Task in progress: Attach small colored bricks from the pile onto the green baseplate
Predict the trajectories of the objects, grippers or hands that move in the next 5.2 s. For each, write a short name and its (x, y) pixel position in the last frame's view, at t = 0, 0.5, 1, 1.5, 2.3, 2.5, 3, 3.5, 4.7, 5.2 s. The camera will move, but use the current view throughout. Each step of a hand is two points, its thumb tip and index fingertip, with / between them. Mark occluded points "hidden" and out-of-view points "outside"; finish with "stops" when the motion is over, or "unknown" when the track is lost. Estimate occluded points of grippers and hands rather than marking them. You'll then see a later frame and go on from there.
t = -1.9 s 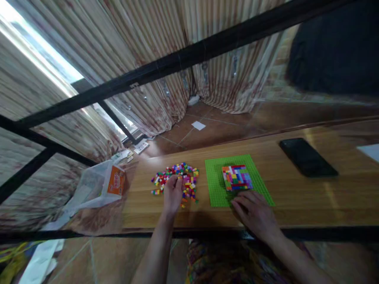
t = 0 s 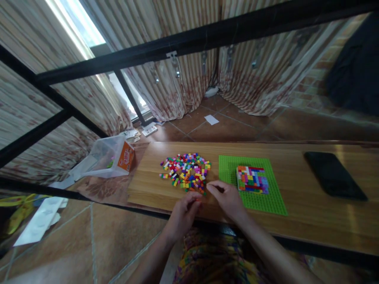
orange brick: (198, 202) hidden hidden hidden (197, 187) (197, 186) (194, 186) (189, 183) (186, 179) (184, 179)
yellow brick: hidden hidden (183, 176) (192, 177) (201, 186) (200, 185) (197, 184) (199, 180) hidden hidden
left hand: (201, 202)/(203, 198) (179, 187)/(182, 183) (180, 187)/(177, 178) (195, 182)/(195, 178) (201, 189)/(203, 182) (200, 189)/(202, 183) (199, 189)/(200, 184) (194, 183)/(197, 181) (189, 181)/(189, 175) (187, 182)/(185, 179)
right hand: (207, 186)/(205, 189) (187, 174)/(186, 174) (182, 177)/(182, 178) (196, 180)/(193, 174) (204, 181)/(198, 182) (203, 179)/(198, 182) (201, 177)/(198, 185) (203, 176)/(200, 179) (195, 168)/(192, 171) (193, 172)/(185, 172)

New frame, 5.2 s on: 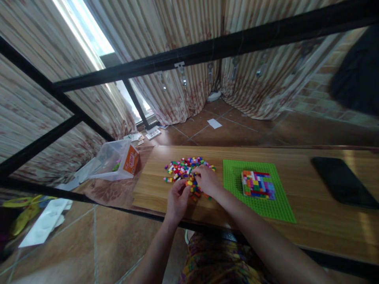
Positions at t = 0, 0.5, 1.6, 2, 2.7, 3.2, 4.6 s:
orange brick: (189, 183) (190, 186) (228, 194) (254, 196) (252, 186) stops
left hand: (192, 186)/(190, 183) (194, 187)/(194, 187) (227, 198)/(229, 192) (238, 203)/(242, 194) (248, 203)/(250, 188) (247, 203)/(250, 188) (249, 206)/(249, 188)
right hand: (197, 176)/(190, 176) (191, 186)/(187, 187) (230, 198)/(226, 195) (257, 201)/(254, 195) (259, 192)/(255, 183) (255, 190)/(251, 184) (256, 186)/(268, 174)

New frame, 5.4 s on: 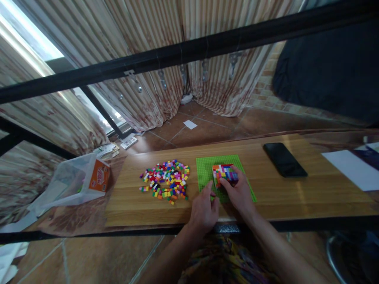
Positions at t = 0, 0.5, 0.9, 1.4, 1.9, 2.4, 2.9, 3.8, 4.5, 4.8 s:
small orange brick: hidden hidden hidden hidden (208, 175) (214, 172) (215, 171) (214, 170) (215, 170) (209, 176)
left hand: (216, 200)/(213, 183) (174, 203)/(177, 199) (184, 200)/(188, 198) (193, 190)/(197, 191) (209, 179)/(211, 179) (214, 175)/(215, 175) (215, 174)/(214, 175) (214, 172)/(215, 174) (215, 171)/(215, 173) (210, 173)/(209, 173)
right hand: (222, 178)/(232, 166) (253, 178)/(252, 174) (252, 180)/(250, 178) (251, 180)/(247, 178) (250, 180)/(246, 178) (249, 180)/(244, 179) stops

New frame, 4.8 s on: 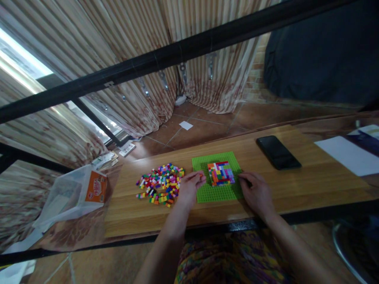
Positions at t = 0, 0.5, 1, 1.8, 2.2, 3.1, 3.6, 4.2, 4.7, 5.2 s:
small orange brick: (203, 177) (204, 175) (202, 173) (207, 172) (210, 171) stops
left hand: (203, 174)/(203, 174) (206, 178)/(207, 176) (196, 179)/(198, 175) (205, 178)/(210, 174) (209, 176)/(213, 179) (210, 176)/(211, 175) (212, 175)/(211, 174) (206, 177)/(210, 176) (208, 177)/(209, 165) (208, 177)/(209, 165)

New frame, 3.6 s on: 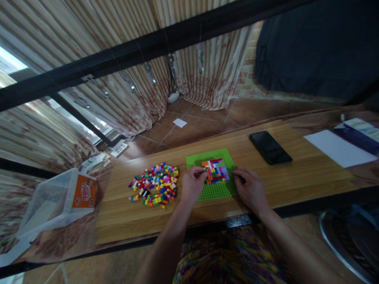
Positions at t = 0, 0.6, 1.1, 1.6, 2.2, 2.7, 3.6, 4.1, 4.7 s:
small yellow brick: hidden hidden hidden hidden hidden hidden hidden (175, 177) (202, 179)
left hand: (206, 174)/(206, 172) (201, 176)/(205, 174) (202, 176)/(203, 164) (203, 176)/(203, 164) (204, 172)/(201, 165) (205, 171)/(202, 167) (178, 180)/(176, 172) (175, 180)/(179, 178) (200, 182)/(203, 181)

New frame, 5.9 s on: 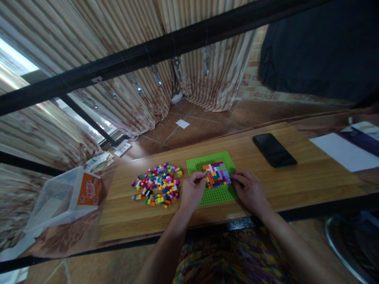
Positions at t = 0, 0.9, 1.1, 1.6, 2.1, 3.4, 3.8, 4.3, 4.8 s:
left hand: (205, 180)/(207, 177) (205, 178)/(206, 178) (206, 178)/(207, 178) (208, 179)/(208, 179) (175, 197)/(179, 191) (206, 185)/(207, 186) (206, 186)/(208, 188) (207, 181)/(207, 189) (207, 182)/(206, 191)

